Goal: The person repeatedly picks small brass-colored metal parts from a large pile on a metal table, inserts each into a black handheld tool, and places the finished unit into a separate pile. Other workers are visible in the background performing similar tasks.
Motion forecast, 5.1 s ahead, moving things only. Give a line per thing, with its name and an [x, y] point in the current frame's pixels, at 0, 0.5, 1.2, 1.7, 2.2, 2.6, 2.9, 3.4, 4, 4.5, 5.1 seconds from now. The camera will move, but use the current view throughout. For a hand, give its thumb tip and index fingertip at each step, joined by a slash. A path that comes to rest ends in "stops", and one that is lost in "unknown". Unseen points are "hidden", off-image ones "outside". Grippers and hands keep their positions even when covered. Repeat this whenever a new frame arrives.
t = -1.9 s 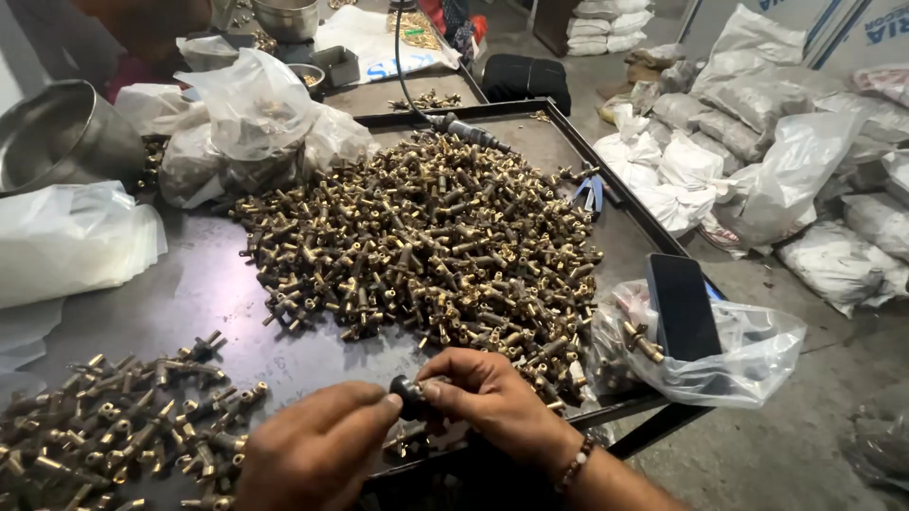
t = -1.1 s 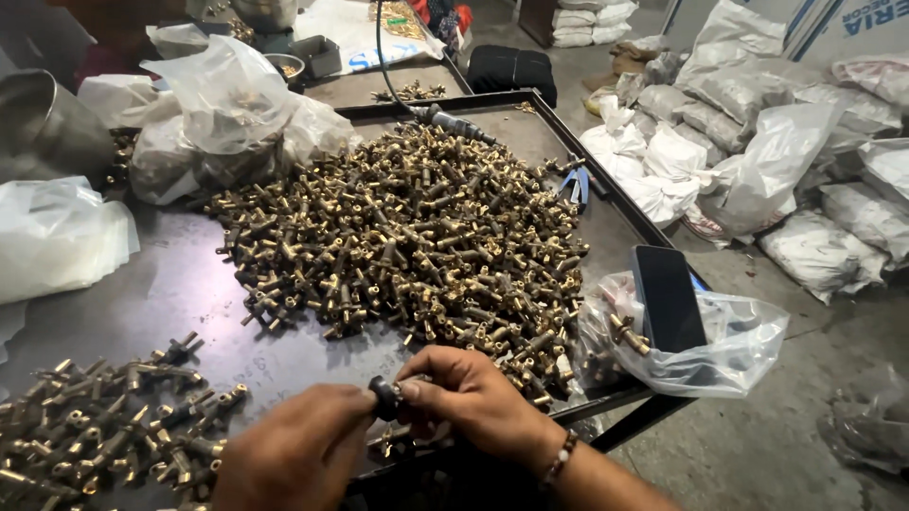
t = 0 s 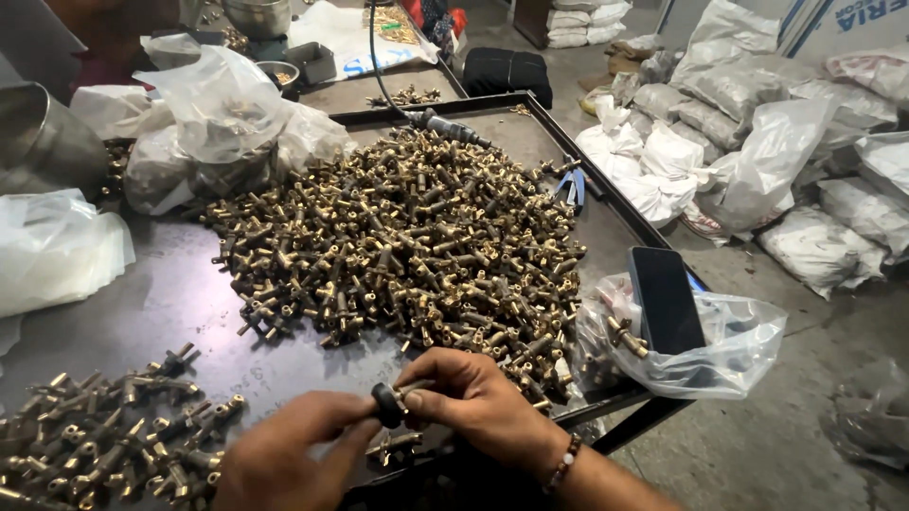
black handheld tool: [384, 405] [387, 395] [373, 396] [372, 401] [374, 418] [391, 427] [381, 437] [395, 425] [403, 440] stops
small brass valve part: [408, 395] [410, 391] [400, 388] [397, 395] [401, 411] [423, 414] [401, 432] [422, 417] [436, 427] [433, 426] [420, 434]
left hand: [373, 428]/[365, 401] [372, 419]/[370, 396] [354, 414]/[351, 395] [360, 418]/[357, 394] [348, 445]/[354, 423] [367, 451]/[372, 428] [358, 444]/[368, 420] [375, 444]/[377, 418] [368, 466]/[381, 439] [371, 457]/[372, 436] [371, 458]/[376, 431]
right hand: [408, 400]/[398, 392] [415, 395]/[403, 383] [406, 393]/[393, 385] [401, 401]/[392, 394] [401, 412]/[390, 413] [423, 422]/[410, 419] [413, 444]/[408, 414] [430, 427]/[420, 413] [440, 430]/[428, 436] [434, 430]/[422, 432] [434, 446]/[422, 427]

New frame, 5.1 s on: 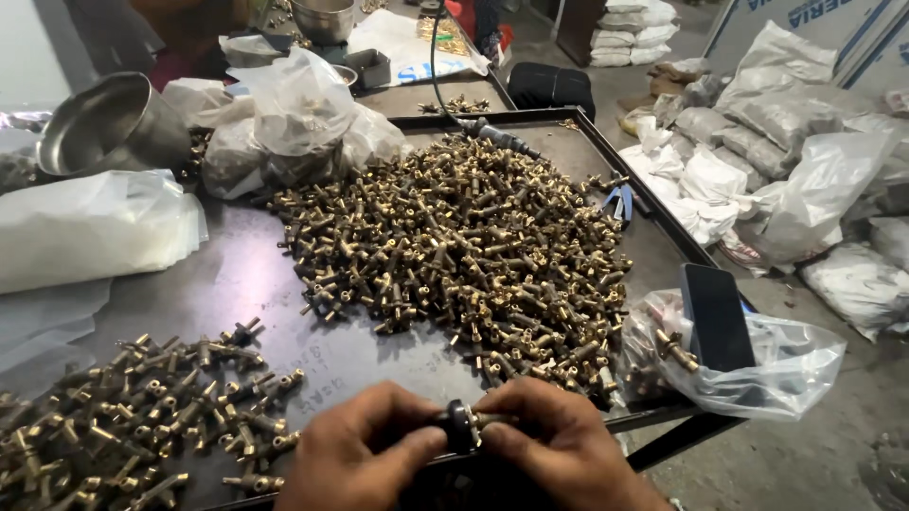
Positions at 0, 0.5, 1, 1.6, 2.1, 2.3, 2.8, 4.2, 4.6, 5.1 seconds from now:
black handheld tool: [456, 427] [455, 427] [448, 394] [420, 395] [439, 395] [436, 402] [444, 400] [451, 407] [436, 425] [453, 408]
small brass valve part: [480, 423] [479, 421] [472, 390] [445, 386] [458, 392] [458, 398] [468, 399] [471, 405] [458, 420] [472, 404]
left hand: [432, 441]/[436, 417] [434, 445]/[433, 422] [430, 403]/[435, 389] [403, 391]/[410, 388] [424, 415]/[423, 393] [418, 416]/[419, 398] [425, 413]/[428, 386] [431, 427]/[434, 404] [417, 428]/[428, 415] [425, 426]/[435, 399]
right hand: [494, 435]/[481, 417] [490, 431]/[477, 417] [478, 401]/[471, 384] [457, 398]/[453, 377] [470, 386]/[465, 391] [464, 402]/[453, 393] [477, 405]/[462, 392] [483, 401]/[471, 409] [475, 432]/[468, 408] [484, 408]/[471, 409]

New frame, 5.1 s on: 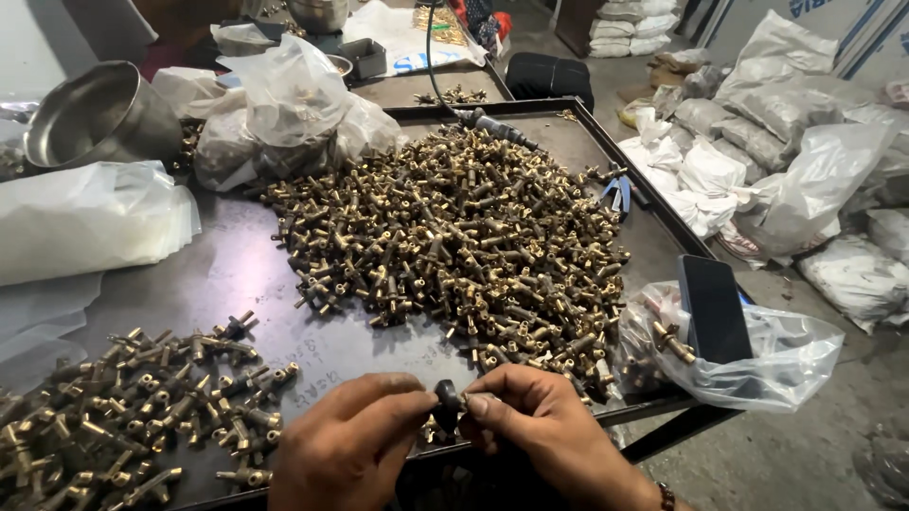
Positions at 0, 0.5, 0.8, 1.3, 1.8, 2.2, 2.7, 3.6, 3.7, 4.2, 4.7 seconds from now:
black handheld tool: [445, 406] [431, 422] [442, 410] [445, 412] [438, 419] [448, 415] [439, 434] [445, 428] [440, 434] [453, 415] [443, 432]
small brass valve part: [464, 402] [452, 419] [466, 406] [468, 409] [461, 414] [470, 411] [462, 430] [468, 422] [463, 429] [475, 411] [465, 426]
left hand: [417, 425]/[426, 397] [412, 424]/[423, 410] [420, 429]/[425, 388] [420, 432]/[428, 407] [418, 431]/[424, 408] [423, 437]/[431, 412] [419, 440]/[430, 426] [423, 440]/[430, 420] [419, 440]/[430, 426] [429, 434]/[432, 409] [423, 437]/[430, 421]
right hand: [477, 405]/[463, 406] [471, 431]/[464, 404] [477, 415]/[468, 399] [473, 410]/[460, 417] [474, 424]/[470, 404] [485, 408]/[472, 414] [477, 444]/[470, 417] [478, 439]/[474, 414] [479, 443]/[473, 415] [488, 411]/[474, 412] [484, 441]/[474, 412]

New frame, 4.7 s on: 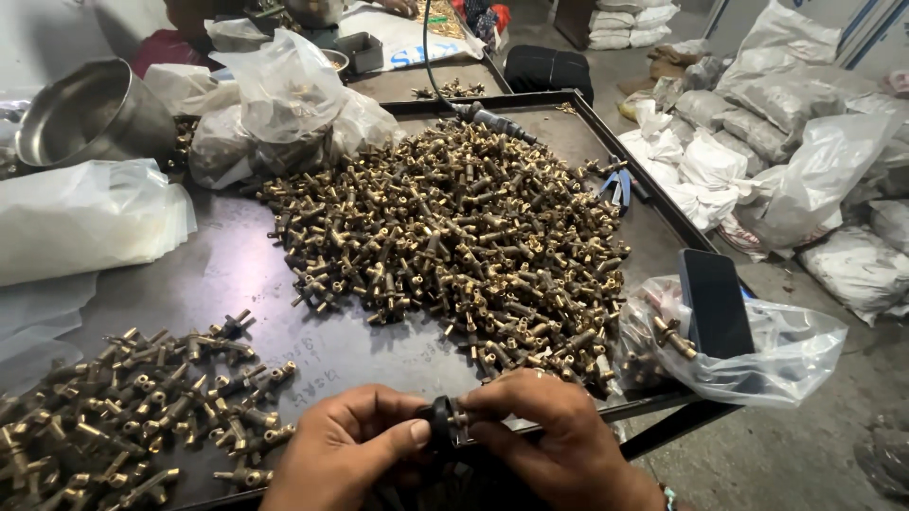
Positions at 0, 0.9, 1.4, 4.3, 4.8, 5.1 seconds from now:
black handheld tool: [439, 424] [453, 420] [420, 388] [401, 395] [385, 383] [382, 387]
small brass valve part: [460, 419] [477, 413] [498, 358] hidden hidden hidden
left hand: [418, 430]/[425, 414] [423, 438]/[432, 416] [409, 408]/[402, 389] [385, 409]/[390, 407] [379, 395]/[373, 375] [379, 396]/[369, 375]
right hand: [480, 433]/[469, 404] [483, 415]/[469, 415] [524, 354]/[511, 350] [466, 263]/[449, 251] [455, 332]/[455, 313] [421, 328]/[427, 309]

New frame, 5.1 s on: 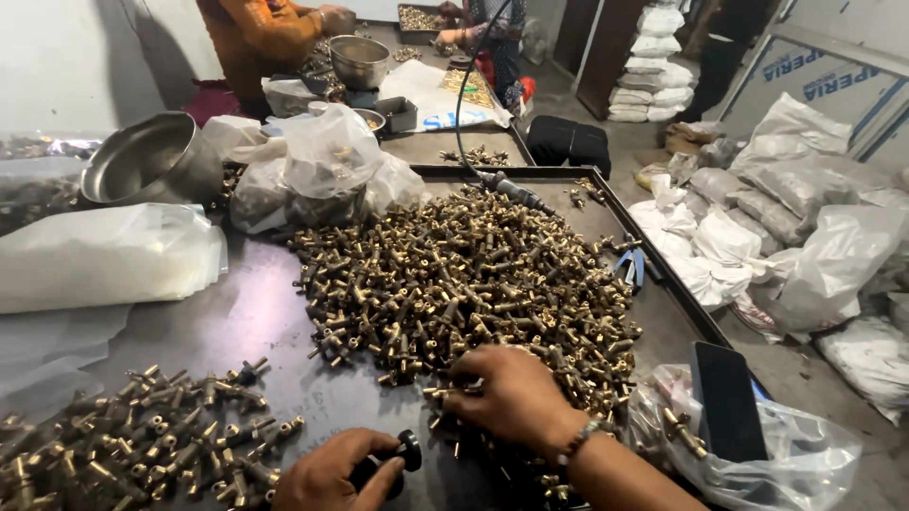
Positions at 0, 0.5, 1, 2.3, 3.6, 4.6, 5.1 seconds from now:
black handheld tool: [405, 451] [398, 441] [426, 456] outside [393, 467] outside [424, 510]
small brass valve part: [452, 392] [431, 404] [472, 414] outside hidden hidden hidden
small brass valve part: hidden hidden hidden hidden [462, 441] [476, 502] [460, 489]
left hand: [402, 461]/[393, 437] [392, 451]/[382, 431] [414, 478]/[412, 454] outside [380, 489]/[373, 466] outside/[431, 499] outside
right hand: [449, 395]/[456, 376] [434, 424]/[433, 393] [489, 421]/[485, 398] outside [479, 441]/[472, 432] outside/[474, 493] [478, 480]/outside

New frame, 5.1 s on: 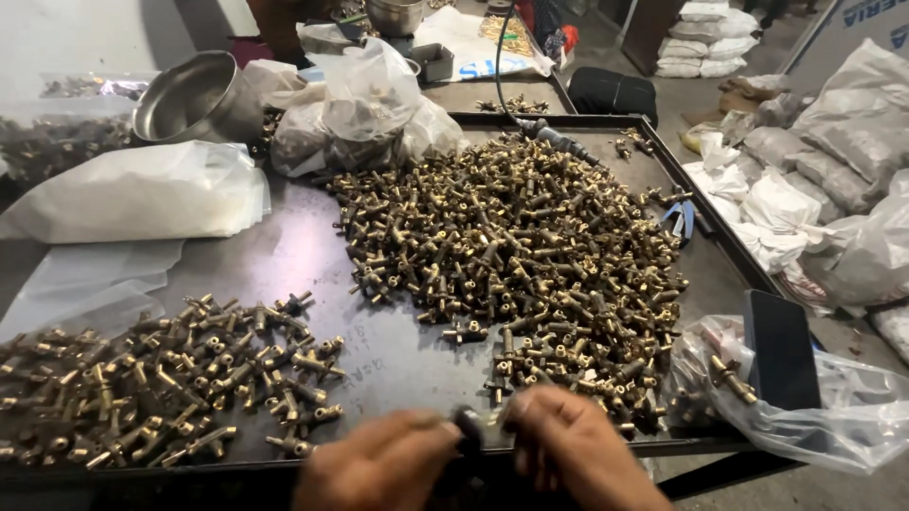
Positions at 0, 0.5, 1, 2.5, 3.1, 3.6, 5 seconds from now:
black handheld tool: [466, 431] [409, 436] [428, 404] [434, 429] [440, 437] [480, 415] [450, 430]
small brass valve part: [466, 332] [457, 327] [495, 383] [494, 337] hidden hidden hidden
small brass valve part: hidden hidden hidden hidden [509, 346] [516, 416] [420, 342]
left hand: [440, 452]/[440, 432] [396, 454]/[387, 433] [417, 422]/[412, 403] [422, 452]/[418, 429] [426, 455]/[423, 427] [461, 428]/[461, 407] [434, 444]/[430, 424]
right hand: [516, 412]/[509, 442] [466, 332]/[474, 325] [508, 386]/[499, 372] [540, 326]/[524, 354] [523, 357]/[506, 342] [536, 433]/[520, 427] [485, 391]/[470, 329]

